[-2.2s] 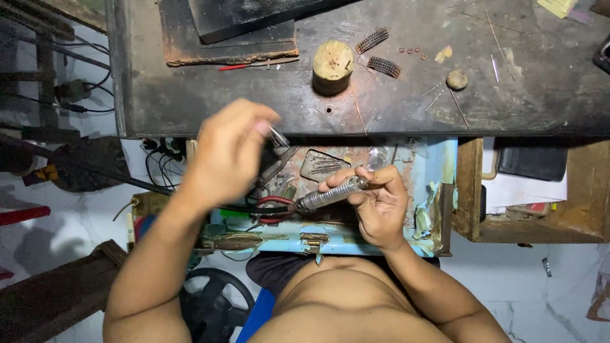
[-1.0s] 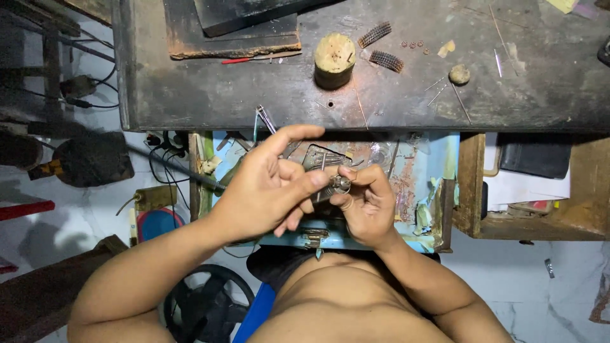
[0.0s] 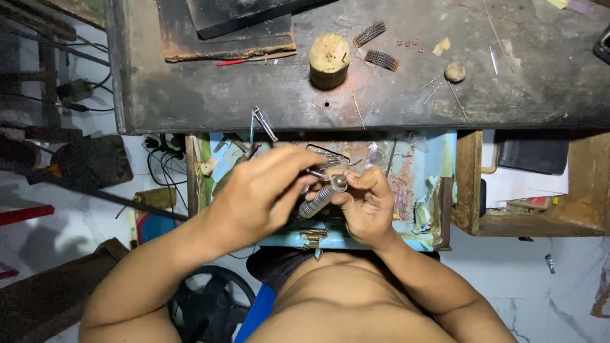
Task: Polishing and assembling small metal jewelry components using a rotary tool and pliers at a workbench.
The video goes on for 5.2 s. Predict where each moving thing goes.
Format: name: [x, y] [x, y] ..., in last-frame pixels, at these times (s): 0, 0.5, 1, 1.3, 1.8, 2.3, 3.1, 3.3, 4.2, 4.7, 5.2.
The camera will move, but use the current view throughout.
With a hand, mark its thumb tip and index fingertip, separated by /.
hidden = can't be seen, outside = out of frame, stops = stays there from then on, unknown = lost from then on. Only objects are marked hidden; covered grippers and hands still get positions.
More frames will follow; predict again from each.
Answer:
silver rotary tool handpiece: [322, 196] [324, 198] [323, 197] [324, 197] [325, 196] [321, 195] [321, 186] [327, 180] [332, 171] [294, 135] [243, 104]
T-shaped chuck key: [317, 175] hidden hidden hidden hidden hidden hidden hidden [224, 79] stops
left hand: [308, 181]/[319, 159] [330, 192]/[329, 170] [325, 191]/[330, 170] [323, 191]/[330, 171] [327, 191]/[330, 172] [322, 191]/[325, 175] [250, 91]/[251, 85] [294, 120]/[281, 87] [336, 177]/[349, 154] [300, 142]/[304, 110] [245, 117]/[243, 82]
right hand: [333, 199]/[354, 190] [337, 197]/[355, 189] [336, 198]/[354, 191] [335, 198]/[355, 188] [332, 197]/[356, 189] [330, 196]/[351, 189] [341, 176]/[353, 174] [354, 169]/[365, 170] [438, 96]/[445, 89] [378, 110]/[381, 104] [317, 108]/[314, 97]

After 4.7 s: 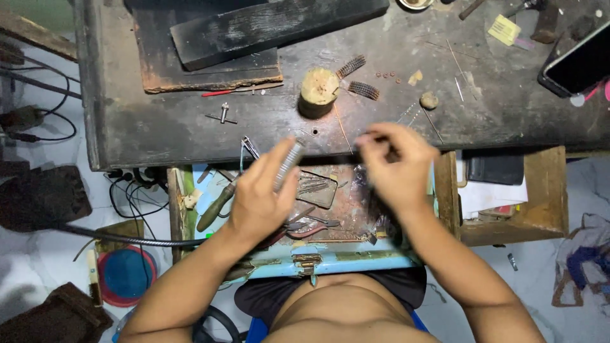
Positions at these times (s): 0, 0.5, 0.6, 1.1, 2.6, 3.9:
silver rotary tool handpiece: [288, 164] [234, 136] [229, 128] [293, 167] [304, 171] [303, 171]
thin drill bit: hidden hidden hidden [324, 147] [323, 161] hidden
left hand: [293, 170]/[296, 140] [236, 148]/[233, 115] [238, 141]/[231, 108] [295, 174]/[300, 150] [299, 177]/[307, 157] [299, 176]/[307, 155]
right hand: [363, 135]/[366, 130] [306, 135]/[302, 126] [307, 135]/[301, 126] [332, 148]/[335, 132] [328, 161]/[343, 133] [323, 159]/[322, 157]

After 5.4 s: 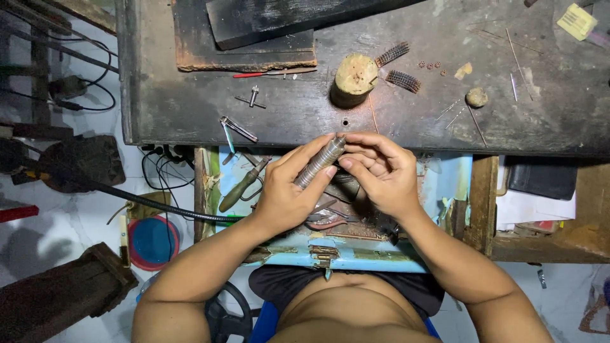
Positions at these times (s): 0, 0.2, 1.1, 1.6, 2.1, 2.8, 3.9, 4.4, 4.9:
silver rotary tool handpiece: [319, 163] [322, 163] [355, 168] [358, 174] [358, 178] [355, 176] [345, 193] stops
T-shaped chuck key: [253, 98] [253, 98] [259, 97] [262, 97] [354, 156] [388, 166] hidden [371, 169] [368, 172]
left hand: [332, 171]/[333, 138] [331, 169]/[325, 126] [253, 107]/[253, 101] [259, 100]/[254, 99] [335, 156]/[344, 149] [370, 167]/[385, 158] [359, 169]/[371, 158] [354, 172]/[368, 163] [353, 174]/[364, 167]
right hand: [339, 158]/[346, 135] [339, 160]/[345, 135] [389, 155]/[387, 131] [392, 161]/[388, 138] [390, 163]/[386, 141] [389, 167]/[390, 158] [371, 176]/[362, 159] [368, 175]/[375, 175] [365, 176]/[373, 178]

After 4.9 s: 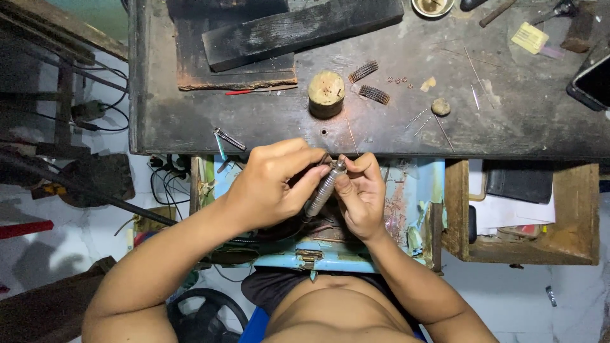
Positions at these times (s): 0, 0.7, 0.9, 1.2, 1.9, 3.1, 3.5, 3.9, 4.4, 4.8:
silver rotary tool handpiece: [324, 191] [322, 202] [321, 204] [322, 202] [327, 197] [328, 195] [321, 202] [320, 208] [318, 194] [331, 170]
T-shaped chuck key: [329, 162] hidden hidden hidden [325, 171] hidden [323, 180] [301, 157] [278, 132] [263, 116]
left hand: [322, 167]/[332, 161] [317, 173]/[331, 160] [314, 181]/[332, 163] [319, 194]/[325, 167] [324, 174]/[331, 169] [325, 184]/[331, 176] [320, 186]/[326, 179] [319, 200]/[322, 175] [276, 127]/[276, 119] [332, 247]/[331, 232]
right hand: [343, 177]/[352, 179] [341, 181]/[328, 167] [341, 181]/[329, 169] [343, 182]/[331, 171] [351, 181]/[356, 180] [342, 189]/[346, 183] [342, 191]/[343, 179] [340, 190]/[326, 175] [337, 175]/[335, 161] [355, 161]/[362, 154]

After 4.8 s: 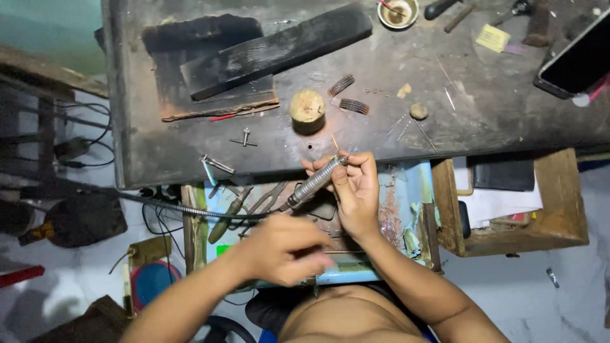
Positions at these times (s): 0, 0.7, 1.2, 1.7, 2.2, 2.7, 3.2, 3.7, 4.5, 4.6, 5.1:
silver rotary tool handpiece: [316, 181] [272, 167] [276, 178] [277, 177] [274, 176] [269, 177] [232, 153] [246, 106] [280, 137] [283, 140] [287, 141]
thin drill bit: hidden [311, 151] [323, 169] [321, 168] [319, 167] [317, 167] hidden hidden hidden hidden hidden
small round wax lump: [418, 111] [424, 110] [331, 161] [327, 166] [328, 165] [380, 138] [410, 122] [438, 108] stops
curved copper mesh jewelry piece: [341, 85] [341, 85] [341, 85] [341, 85] [341, 85] [341, 85] [341, 85] [334, 82] [339, 108] [332, 112] [324, 112]
left hand: [324, 257]/[322, 243] [272, 169]/[282, 149] [278, 181]/[291, 163] [278, 182]/[291, 163] [276, 182]/[289, 162] [269, 179]/[282, 161] [250, 157]/[235, 141] [269, 100]/[263, 83] [300, 130]/[294, 110] [302, 133]/[296, 115] [303, 130]/[298, 118]
right hand: [339, 170]/[345, 162] [423, 114]/[424, 99] [340, 168]/[332, 153] [337, 169]/[327, 158] [336, 165]/[324, 153] [382, 139]/[378, 126] [387, 118]/[391, 95] [347, 92]/[335, 77] [349, 118]/[346, 100] [343, 122]/[341, 104] [336, 123]/[338, 107]

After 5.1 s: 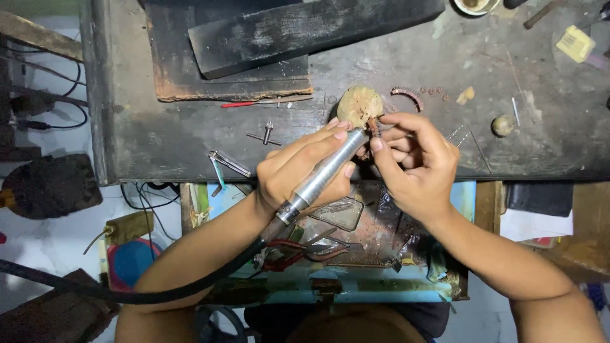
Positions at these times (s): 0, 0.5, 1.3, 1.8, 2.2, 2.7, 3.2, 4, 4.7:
silver rotary tool handpiece: [327, 171] [327, 182] [322, 185] [324, 185] [326, 184] [330, 184] [334, 185] [300, 118] [332, 174]
curved copper mesh jewelry piece: [374, 128] [378, 130] [375, 128] [372, 128] [373, 128] [373, 128] [375, 129] [545, 121] [449, 203]
thin copper wire: [385, 162] [385, 162] [385, 162] [385, 162] [385, 162] [385, 162] [385, 162] [385, 162] [399, 156]
left hand: [351, 158]/[346, 141] [353, 165]/[349, 148] [355, 162]/[346, 143] [356, 166]/[347, 143] [357, 166]/[346, 145] [361, 165]/[348, 143] [363, 164]/[350, 145] [282, 107]/[296, 94] [393, 199]/[413, 185]
right hand: [382, 140]/[387, 119] [379, 138]/[385, 127] [373, 132]/[383, 123] [371, 132]/[382, 126] [371, 134]/[382, 129] [372, 134]/[382, 130] [372, 134]/[383, 131] [517, 131]/[528, 106] [426, 193]/[436, 184]

